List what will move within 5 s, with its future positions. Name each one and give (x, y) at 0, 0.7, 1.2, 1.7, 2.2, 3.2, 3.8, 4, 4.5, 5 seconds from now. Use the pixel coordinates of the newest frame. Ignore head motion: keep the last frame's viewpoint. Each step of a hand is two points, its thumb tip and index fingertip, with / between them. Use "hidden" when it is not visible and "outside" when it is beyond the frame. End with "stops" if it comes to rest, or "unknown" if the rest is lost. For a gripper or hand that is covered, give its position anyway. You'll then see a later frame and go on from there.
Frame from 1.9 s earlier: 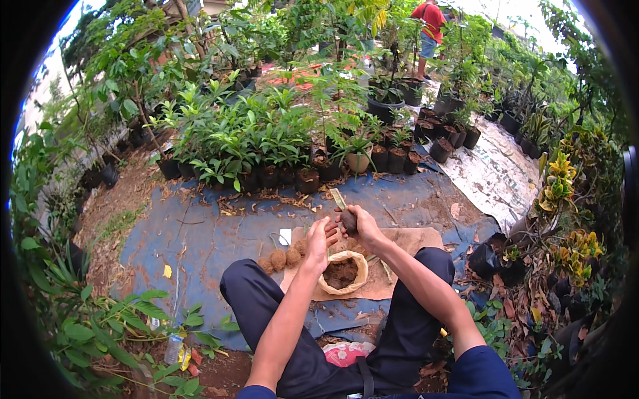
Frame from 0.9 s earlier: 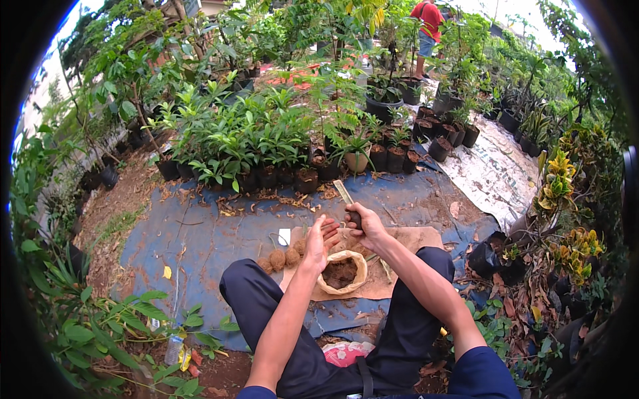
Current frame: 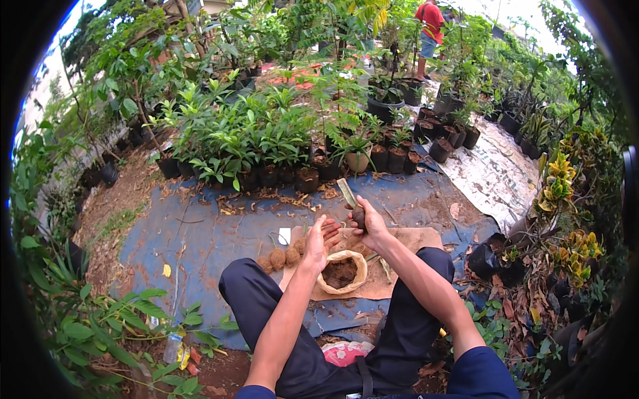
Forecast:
green leaf cutting with soil ball: (355, 209) (355, 212) (352, 212) (351, 211) (351, 212) (357, 212) (338, 219) (326, 222) (309, 223) (310, 227)
left hand: (323, 215)/(333, 221) (323, 216)/(332, 222) (322, 217)/(331, 223) (320, 217)/(329, 222) (320, 218)/(328, 222) (321, 218)/(329, 224) (330, 215)/(341, 215) (317, 216)/(331, 217) (313, 213)/(317, 221) (312, 221)/(318, 221)
right hand: (359, 198)/(349, 206) (354, 203)/(354, 209) (351, 201)/(341, 206) (350, 202)/(347, 210) (349, 207)/(342, 213) (362, 201)/(354, 203) (349, 204)/(340, 197) (353, 198)/(340, 203) (355, 198)/(344, 210) (347, 262)/(344, 260)

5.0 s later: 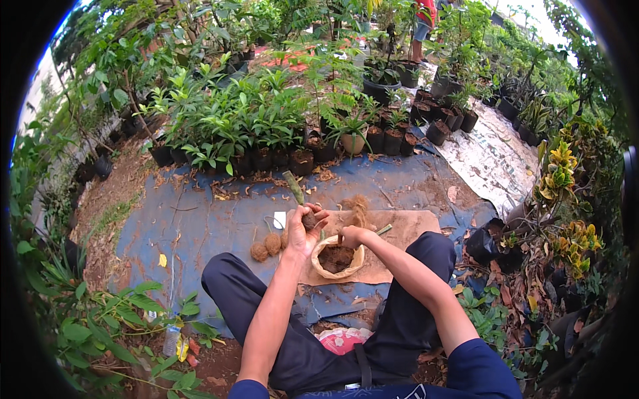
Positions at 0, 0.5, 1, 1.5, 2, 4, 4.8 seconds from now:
green leaf cutting with soil ball: (305, 210) (307, 214) (316, 218) stops
left hand: (307, 205)/(313, 204) (308, 205)/(312, 212) (313, 211)/(320, 212) stops
right hand: (344, 246)/(340, 243) (344, 267)/(344, 251) (343, 248)/(347, 247) stops

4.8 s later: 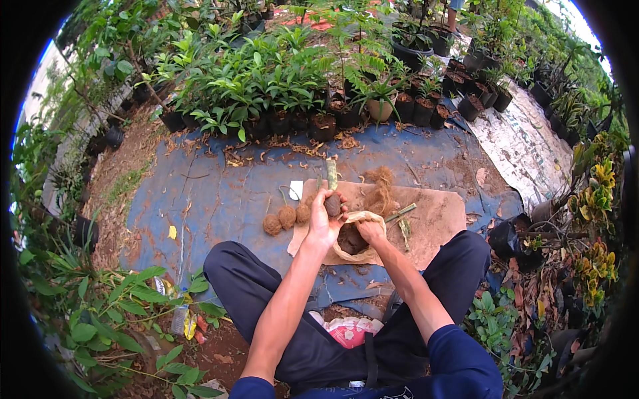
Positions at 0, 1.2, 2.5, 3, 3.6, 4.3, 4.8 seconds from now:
small lump of dark soil: hidden (355, 212) (347, 195) (351, 187) (349, 182) (351, 190) (349, 192)
left hand: (329, 191)/(337, 194) (321, 191)/(333, 193) (327, 185)/(339, 183) (304, 185)/(328, 195) (309, 178)/(325, 187) (342, 188)/(339, 179) (339, 186)/(338, 180)
right hand: (360, 226)/(358, 222) (356, 213)/(356, 208) (352, 190)/(348, 177) (355, 183)/(350, 177) (356, 182)/(356, 175) (352, 186)/(351, 179) (351, 185)/(351, 180)

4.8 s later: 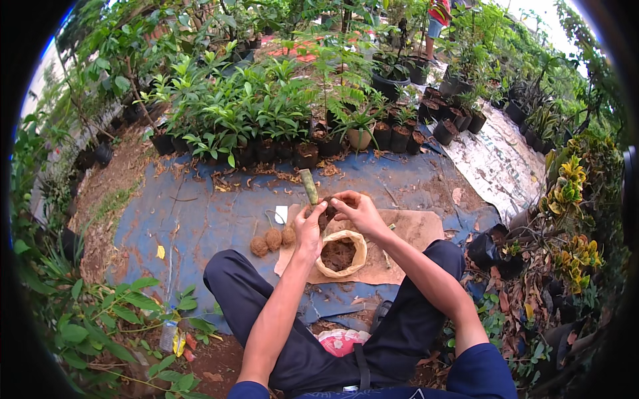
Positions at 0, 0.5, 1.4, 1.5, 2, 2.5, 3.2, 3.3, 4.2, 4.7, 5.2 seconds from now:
green leaf cutting with soil ball: (318, 207) (312, 217) (317, 215) (316, 216) (318, 217) (315, 217) (310, 216) (308, 215) (307, 208) (306, 209) (303, 211)
small lump of dark soil: (332, 209) (349, 229) hidden hidden hidden hidden (335, 224) (333, 210) (317, 209) hidden hidden
left hand: (323, 204)/(322, 199) (312, 204)/(317, 212) (303, 201)/(323, 208) (303, 202)/(324, 209) (307, 203)/(325, 210) (307, 205)/(321, 210) (301, 203)/(314, 208) (298, 203)/(310, 208) (295, 200)/(315, 192) (293, 196)/(313, 199) (290, 193)/(305, 206)
right hand: (334, 202)/(334, 199) (348, 226)/(353, 223) (350, 252)/(347, 245) (349, 252)/(347, 245) (350, 251)/(346, 244) (348, 247)/(349, 247) (338, 220)/(339, 223) (339, 209)/(338, 209) (327, 211)/(325, 206) (321, 220)/(320, 207) (331, 202)/(331, 205)

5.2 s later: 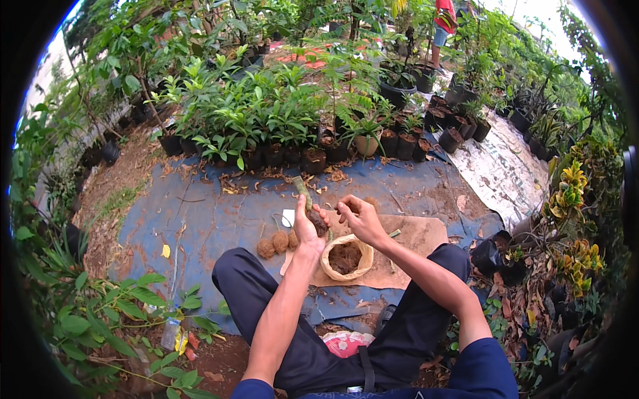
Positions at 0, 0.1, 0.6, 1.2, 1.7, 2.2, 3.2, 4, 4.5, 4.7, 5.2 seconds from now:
green leaf cutting with soil ball: (313, 212) (313, 212) (318, 213) (314, 213) (320, 211) (325, 211) (325, 216) (347, 198) (350, 204) stops
left hand: (300, 195)/(314, 208) (301, 195)/(315, 209) (316, 197)/(322, 201) (315, 197)/(318, 203) (318, 201)/(324, 205) (323, 202)/(328, 207) (326, 201)/(329, 211) (306, 197)/(323, 191) (306, 198)/(326, 198) stops
right hand: (340, 204)/(340, 208) (340, 205)/(339, 208) (346, 197)/(343, 200) (346, 198)/(345, 202) (348, 194)/(346, 198) (347, 195)/(344, 199) (350, 190)/(347, 194) (337, 204)/(340, 201) (345, 199)/(343, 203) (347, 196)/(342, 200) (357, 187)/(344, 191)

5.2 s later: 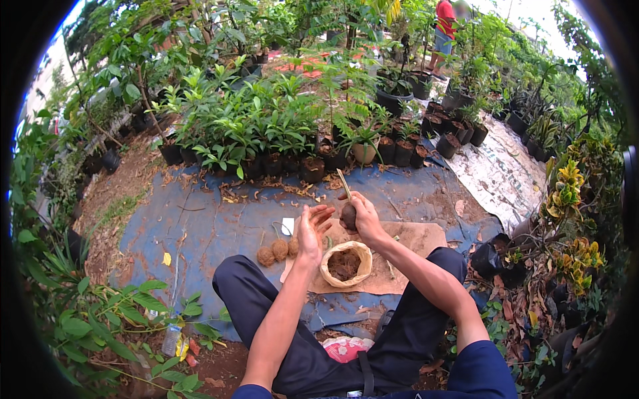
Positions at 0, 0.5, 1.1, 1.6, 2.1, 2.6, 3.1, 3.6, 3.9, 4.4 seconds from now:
green leaf cutting with soil ball: (348, 208) (350, 209) (354, 207) (358, 204) (361, 205) (363, 196) (362, 199) (358, 199) (363, 203) (363, 205)
right hand: (353, 194)/(341, 198) (349, 199)/(343, 199) (349, 196)/(343, 201) (354, 192)/(350, 198) (356, 190)/(349, 195) (360, 183)/(352, 189) (358, 191)/(351, 194) (358, 189)/(348, 190) (362, 186)/(352, 192) (352, 191)/(355, 196)

